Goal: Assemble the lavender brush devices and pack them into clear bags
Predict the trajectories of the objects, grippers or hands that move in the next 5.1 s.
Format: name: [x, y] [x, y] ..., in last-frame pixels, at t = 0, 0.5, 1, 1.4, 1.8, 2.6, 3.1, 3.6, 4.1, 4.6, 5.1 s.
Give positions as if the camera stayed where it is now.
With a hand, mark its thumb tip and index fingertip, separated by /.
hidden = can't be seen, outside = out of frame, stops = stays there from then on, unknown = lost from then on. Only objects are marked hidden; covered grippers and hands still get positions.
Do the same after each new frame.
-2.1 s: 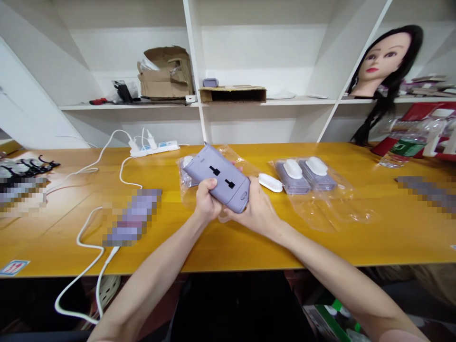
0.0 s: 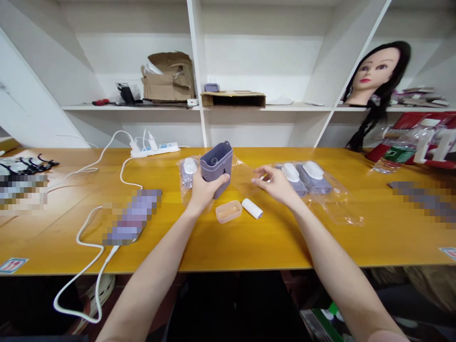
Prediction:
lavender brush device body: [217, 169] [229, 173] [222, 176] [216, 179] [225, 180] [233, 193] [233, 194] [237, 196] [222, 183] [216, 178] [235, 199]
white oval brush head: [269, 185] [269, 185] [269, 185] [262, 181] [254, 172] [248, 186] [245, 186] [247, 185] [229, 171] [219, 166] [241, 209]
white lint roller: [252, 208] [249, 204] [249, 202] [253, 206] [253, 206] [253, 206] [253, 206] [253, 206] [253, 206] [250, 202] [274, 158]
left hand: [230, 176]/[221, 166] [236, 186]/[230, 167] unknown
right hand: [250, 184]/[251, 175] [252, 216]/[249, 207] [246, 209]/[249, 201] [265, 187]/[263, 181] [247, 177]/[255, 158] [243, 186]/[250, 163] [247, 184]/[246, 163] [248, 183]/[246, 163] [251, 171]/[251, 158] [254, 211]/[247, 204] [272, 166]/[271, 145]

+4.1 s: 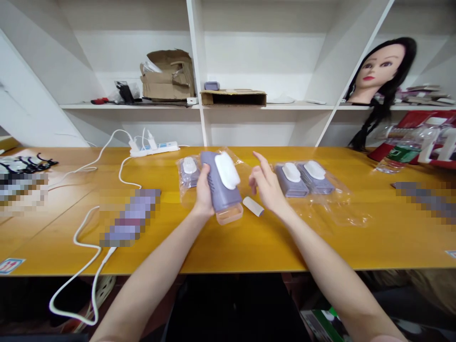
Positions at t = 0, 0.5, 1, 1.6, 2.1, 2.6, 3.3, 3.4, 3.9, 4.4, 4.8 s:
lavender brush device body: [221, 182] [215, 177] [234, 199] [231, 209] [230, 210] [231, 210] [230, 212] [232, 212] [232, 212] [229, 207] [222, 205]
white oval brush head: [227, 170] [218, 165] [239, 210] [234, 216] [233, 218] [236, 218] [235, 220] [237, 216] [239, 225] [229, 209] [217, 201]
white lint roller: [253, 206] [249, 202] [274, 157] [264, 178] [259, 187] [258, 187] [257, 189] [257, 188] [262, 195] [252, 179] [242, 170]
left hand: [208, 164]/[221, 163] [199, 161]/[218, 158] [226, 181]/[240, 191] [225, 182]/[249, 204] [227, 185]/[245, 200] [228, 186]/[242, 199] [231, 187]/[244, 199] [231, 184]/[247, 198] [236, 195]/[250, 193] [223, 178]/[250, 200] [215, 174]/[242, 203]
right hand: [251, 170]/[250, 157] [253, 211]/[247, 204] [272, 165]/[272, 144] [266, 181]/[260, 156] [260, 190]/[247, 173] [258, 189]/[245, 172] [260, 183]/[242, 169] [257, 178]/[240, 167] [261, 181]/[235, 178] [274, 162]/[236, 168] [262, 171]/[237, 164]

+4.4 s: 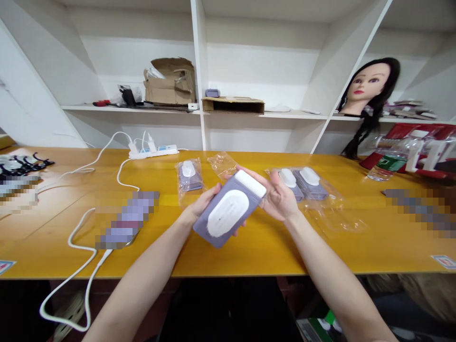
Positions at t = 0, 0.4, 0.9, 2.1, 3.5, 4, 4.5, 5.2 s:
lavender brush device body: [227, 210] [221, 208] [207, 177] [232, 207] hidden [222, 188] [225, 200] [228, 217]
white oval brush head: [228, 212] [216, 204] [202, 166] [235, 203] hidden [225, 182] [230, 191] [236, 211]
white lint roller: [251, 183] [240, 175] hidden [252, 181] hidden hidden hidden hidden
clear plastic cap: hidden hidden [227, 214] [251, 174] hidden [227, 161] [236, 177] [250, 199]
clear plastic bag: [224, 165] [224, 165] [224, 165] [224, 165] [224, 165] [245, 175] [245, 174] [248, 173]
left hand: [222, 182]/[247, 204] [215, 178]/[241, 207] [188, 164]/[213, 160] [231, 193]/[242, 185] unknown
right hand: [271, 168]/[235, 173] [260, 176]/[236, 169] [233, 221]/[225, 210] [257, 175]/[251, 164] [253, 189]/[247, 178] [251, 195]/[247, 188] [245, 198]/[245, 199] [250, 183]/[252, 194]

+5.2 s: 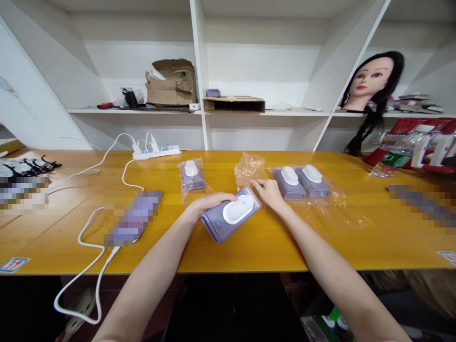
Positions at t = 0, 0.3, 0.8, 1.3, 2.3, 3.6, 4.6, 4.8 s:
lavender brush device body: [231, 215] [231, 216] [231, 227] [231, 217] [232, 202] [247, 195] [240, 183] [243, 184]
white oval brush head: [239, 209] [240, 212] [239, 228] [241, 212] [239, 194] [251, 189] [240, 174] [242, 173]
clear plastic cap: [252, 197] [253, 198] [260, 213] [254, 199] hidden hidden hidden hidden
clear plastic bag: [250, 170] [256, 169] [258, 170] [254, 171] [257, 149] [262, 158] [246, 161] [244, 168]
left hand: [237, 199]/[240, 205] [242, 203]/[242, 200] [244, 220]/[250, 214] [243, 202]/[240, 210] [238, 185]/[236, 190] [243, 186]/[245, 179] [231, 178]/[228, 169] [247, 200]/[234, 168]
right hand: [252, 181]/[254, 192] [252, 182]/[254, 190] [258, 186]/[255, 187] [254, 185]/[252, 189] [253, 182]/[244, 179] [257, 175]/[258, 176] [243, 182]/[239, 179] [248, 179]/[243, 180]

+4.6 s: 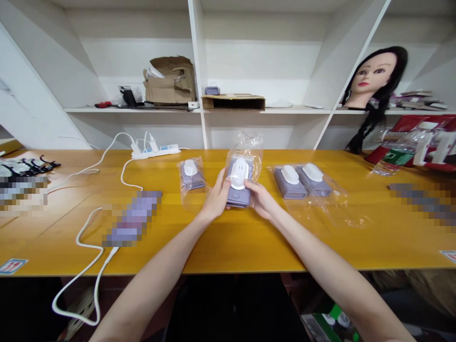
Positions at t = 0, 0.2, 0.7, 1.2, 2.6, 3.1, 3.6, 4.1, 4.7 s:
lavender brush device body: [239, 182] [242, 183] [240, 181] [241, 181] [243, 178] [241, 174] stops
clear plastic bag: [245, 160] [243, 167] [238, 175] [240, 180] [242, 183] [241, 179] stops
lavender device with white brush: [192, 175] [192, 175] [192, 175] [192, 175] [202, 173] [212, 172] stops
clear plastic bag: [193, 185] [193, 185] [193, 185] [193, 185] [204, 182] [211, 178] [207, 178] stops
bagged lavender brush device: [290, 181] [290, 181] [290, 181] [290, 181] [290, 181] [290, 181] [286, 180] [278, 176] [278, 178]
left hand: [230, 178]/[227, 168] [246, 199]/[233, 167] [240, 192]/[234, 181] [234, 197]/[233, 182] [209, 185]/[204, 168] [230, 185]/[225, 170] [234, 189]/[229, 186] [246, 195]/[244, 180] [242, 204]/[244, 204]
right hand: [242, 181]/[238, 179] [247, 179]/[243, 179] [242, 185]/[237, 193] [244, 196]/[248, 181] [241, 195]/[238, 180] [243, 188]/[240, 175] [280, 167]/[289, 167] [274, 175]/[285, 167] [252, 204]/[251, 213]

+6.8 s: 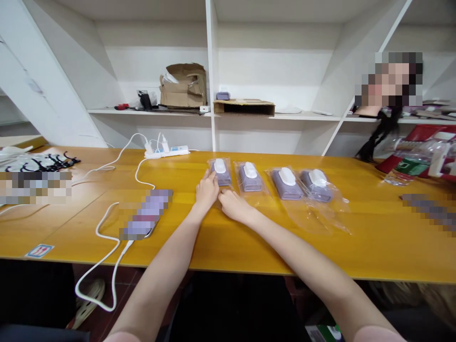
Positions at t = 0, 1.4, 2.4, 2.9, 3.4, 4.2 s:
lavender device with white brush: [221, 172] [216, 179] [218, 192] [260, 175] [246, 170] [219, 190]
clear plastic bag: [221, 181] [215, 183] [197, 169] [213, 180] [208, 176] [198, 167]
left hand: [215, 178]/[217, 172] [211, 175]/[217, 175] [195, 174]/[203, 172] [205, 176]/[198, 176] unknown
right hand: [226, 202]/[220, 203] [216, 189]/[227, 178] [225, 208]/[230, 185] [281, 171]/[278, 181] [258, 175]/[255, 178] [247, 179]/[243, 180]

